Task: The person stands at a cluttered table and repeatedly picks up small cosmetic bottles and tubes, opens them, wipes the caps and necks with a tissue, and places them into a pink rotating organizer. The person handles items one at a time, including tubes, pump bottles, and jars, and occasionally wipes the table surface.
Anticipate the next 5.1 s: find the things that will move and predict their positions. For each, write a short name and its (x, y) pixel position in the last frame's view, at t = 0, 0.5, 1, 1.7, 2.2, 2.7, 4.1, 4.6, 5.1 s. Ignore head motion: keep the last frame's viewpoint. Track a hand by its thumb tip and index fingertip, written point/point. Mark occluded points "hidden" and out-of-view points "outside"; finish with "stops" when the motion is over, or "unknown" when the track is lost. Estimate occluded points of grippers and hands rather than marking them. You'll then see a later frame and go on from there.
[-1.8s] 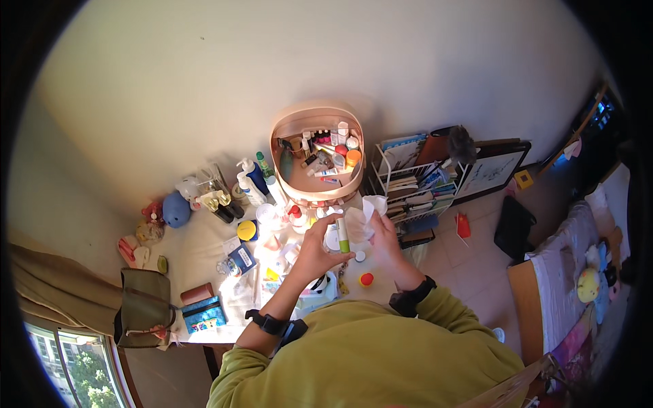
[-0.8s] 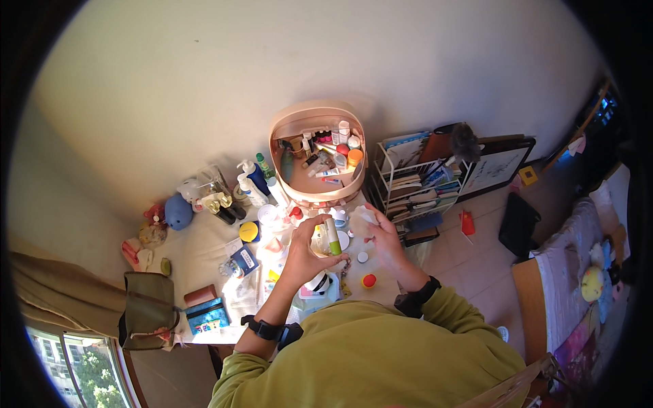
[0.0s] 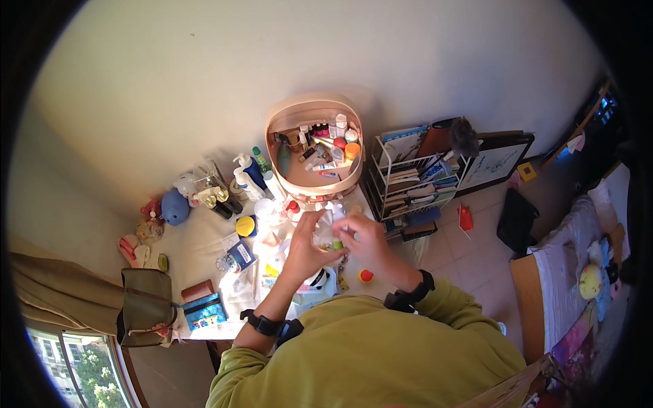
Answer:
white and green cosmetic tube: (336, 240) (333, 234) (335, 243) (334, 245) (321, 238) (317, 244) (304, 221) (298, 230) (308, 234)
white tissue: (326, 235) (323, 241) (326, 235) (323, 236) (310, 239) (308, 252) (298, 220) (324, 223) (296, 244)
left hand: (344, 249)/(326, 215) (343, 254)/(329, 217) (343, 258)/(330, 221) (340, 258)/(327, 218) (337, 262)/(315, 216) (336, 269)/(312, 219) (320, 245)/(298, 200) (310, 259)/(288, 204) (325, 257)/(297, 213)
right hand: (339, 234)/(337, 230) (338, 236)/(336, 232) (342, 236)/(337, 229) (339, 240)/(335, 233) (334, 240)/(334, 238) (328, 241)/(329, 238) (319, 225)/(320, 225) (332, 227)/(329, 221) (317, 237)/(316, 235)

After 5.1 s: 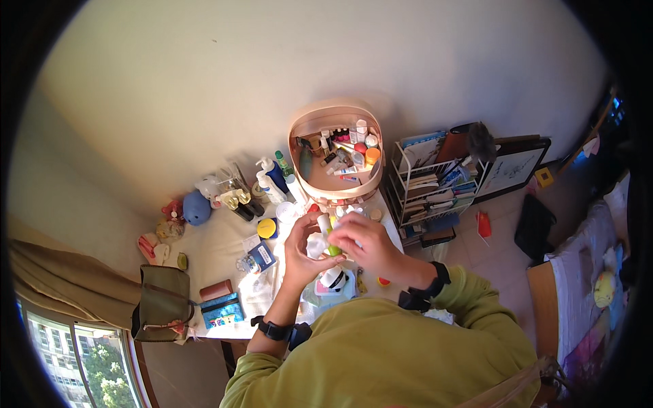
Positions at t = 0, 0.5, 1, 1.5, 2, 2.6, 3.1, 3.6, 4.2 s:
white and green cosmetic tube: (329, 235) (334, 240) (329, 238) (335, 245) (330, 242) (328, 231) (330, 236) (333, 239) (324, 248)
white tissue: (317, 244) (323, 240) (317, 243) (322, 246) (317, 246) (342, 211) (317, 208) (319, 209) (319, 220)
left hand: (345, 258)/(318, 214) (348, 261)/(321, 212) (349, 264)/(321, 213) (349, 268)/(321, 218) (345, 268)/(317, 217) (333, 253)/(319, 206) (338, 248)/(329, 215) (344, 242)/(330, 215) (307, 221)/(329, 220)
right hand: (338, 237)/(337, 235) (342, 232)/(343, 230) (342, 235)/(342, 234) (341, 239)/(340, 238) (338, 239)/(337, 237) (359, 228)/(354, 213) (333, 219)/(336, 215) (331, 224)/(335, 217) (324, 234)/(329, 228)

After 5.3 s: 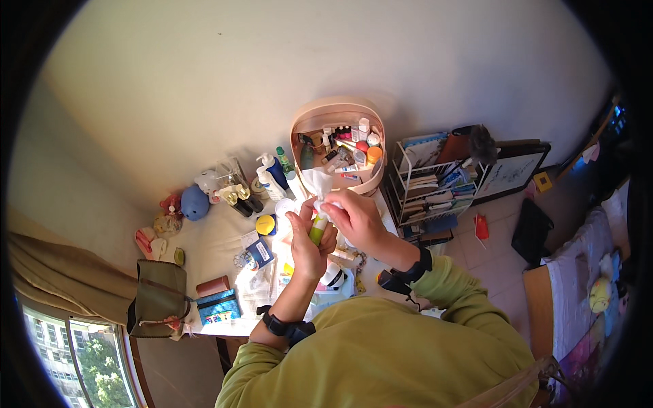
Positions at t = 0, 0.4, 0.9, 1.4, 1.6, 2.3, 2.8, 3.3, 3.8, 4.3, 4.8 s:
white and green cosmetic tube: (319, 225) (310, 232) (320, 222) (315, 227) (313, 229) (319, 224) (314, 228) (319, 223) (331, 232) (340, 229) (334, 223)
white tissue: (318, 187) (309, 206) (339, 183) (315, 212) (316, 205) (326, 194) (317, 204) (329, 199) (332, 208) (345, 209) (354, 217)
left hand: (283, 210)/(322, 203) (282, 213)/(308, 198) (288, 214)/(322, 202) (280, 216)/(311, 199) (281, 213)/(314, 200) (284, 209)/(323, 198) (287, 209)/(315, 195) (292, 209)/(317, 192) (307, 209)/(333, 200) (324, 210)/(341, 205) (320, 210)/(335, 204)
right hand: (328, 209)/(332, 202) (313, 220)/(315, 215) (337, 199)/(338, 195) (318, 219)/(319, 213) (316, 226)/(319, 218) (333, 212)/(333, 205) (324, 217)/(323, 211) (337, 220)/(339, 212) (336, 211)/(336, 208) (354, 215)/(352, 207) (351, 220)/(351, 216)

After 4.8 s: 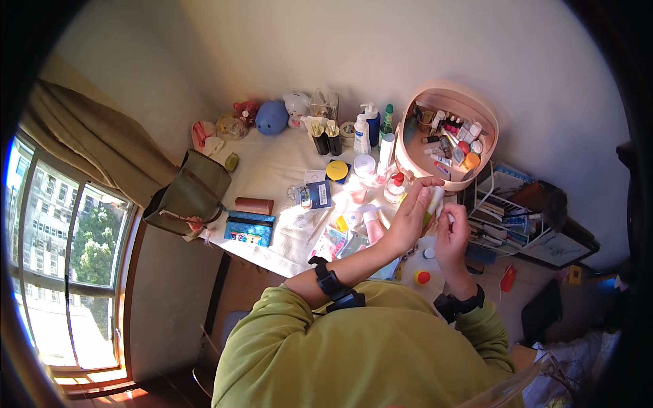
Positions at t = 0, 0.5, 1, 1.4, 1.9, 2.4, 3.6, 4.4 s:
white and green cosmetic tube: (433, 206) (431, 211) (429, 206) (428, 217) (428, 205) (431, 216) (437, 210) (426, 222)
white tissue: (448, 210) (444, 205) (436, 220) (442, 198) (428, 220) (440, 196) (482, 176) (425, 243)
left hand: (427, 187)/(441, 188) (423, 191)/(436, 193) (407, 182)/(435, 186) (412, 190)/(431, 191) (405, 188)/(427, 186) (413, 190)/(435, 192) (425, 203)/(438, 194) (426, 232)/(424, 217)
right hand: (444, 211)/(446, 207) (437, 207)/(437, 204) (440, 215)/(444, 210) (435, 200)/(440, 196) (423, 214)/(428, 211) (436, 207)/(440, 203) (475, 196)/(481, 185) (442, 213)/(435, 212)

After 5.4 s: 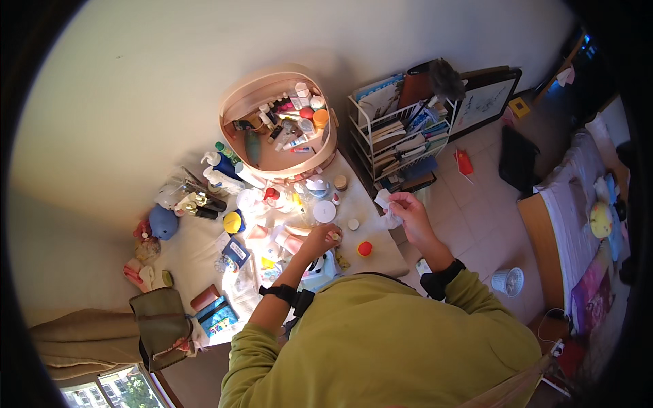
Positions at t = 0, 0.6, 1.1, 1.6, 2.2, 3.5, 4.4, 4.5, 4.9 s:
white tissue: (388, 208) (378, 210) (352, 218) (355, 218) (374, 204) (338, 213) (357, 198) (357, 187) (327, 187)
small dark bottle with brown cap: (289, 126) (289, 126) (289, 126) (289, 126) (275, 120) (328, 224) (336, 213) (333, 204) (334, 210)
left hand: (338, 245)/(339, 234) (339, 246)/(345, 239) (334, 231)/(336, 217) (336, 223)/(335, 223) (276, 133)/(282, 124) (331, 225)/(331, 225) (337, 222)/(332, 205) (333, 217)/(327, 201) (319, 211)/(338, 212)
right hand: (392, 205)/(391, 199) (390, 202)/(378, 199) (365, 226)/(361, 198) (373, 214)/(368, 199) (390, 205)/(387, 192) (337, 210)/(339, 207) (364, 181)/(350, 180) (366, 180)/(351, 176) (339, 190)/(323, 188)

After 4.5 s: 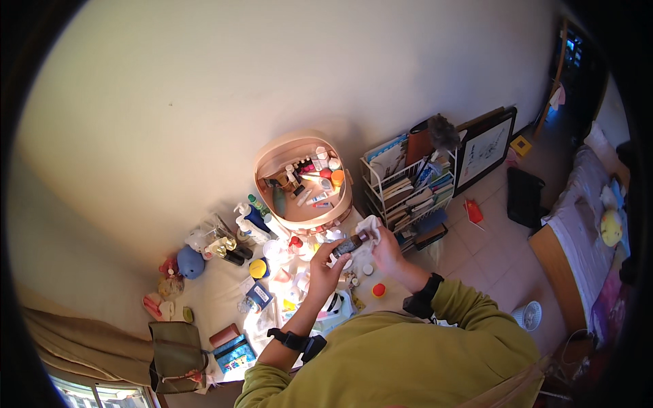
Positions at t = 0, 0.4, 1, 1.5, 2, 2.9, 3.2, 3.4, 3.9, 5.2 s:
white tissue: (368, 232) (343, 227) (357, 227) (342, 253) (345, 251) (342, 280) (343, 282) (349, 276) hidden hidden
small dark bottle with brown cap: (349, 245) (349, 245) (345, 235) (345, 238) (337, 245) (343, 269) (345, 270) (341, 266) (325, 254) (334, 243)
left hand: (349, 255)/(343, 242) (337, 247)/(353, 249) (331, 244)/(355, 249) (327, 251)/(322, 241) (342, 251)/(336, 243) (343, 272)/(339, 260) (335, 262)/(333, 255) (342, 265)/(336, 256) (335, 250)/(327, 251) (345, 242)/(336, 239)
right hand: (376, 225)/(363, 222) (353, 229)/(340, 229) (360, 229)/(340, 231) (342, 257)/(339, 239) (340, 258)/(336, 254) (342, 275)/(344, 292) (345, 275)/(343, 288) (341, 284)/(338, 285) (326, 269)/(333, 257) (331, 259)/(337, 253)

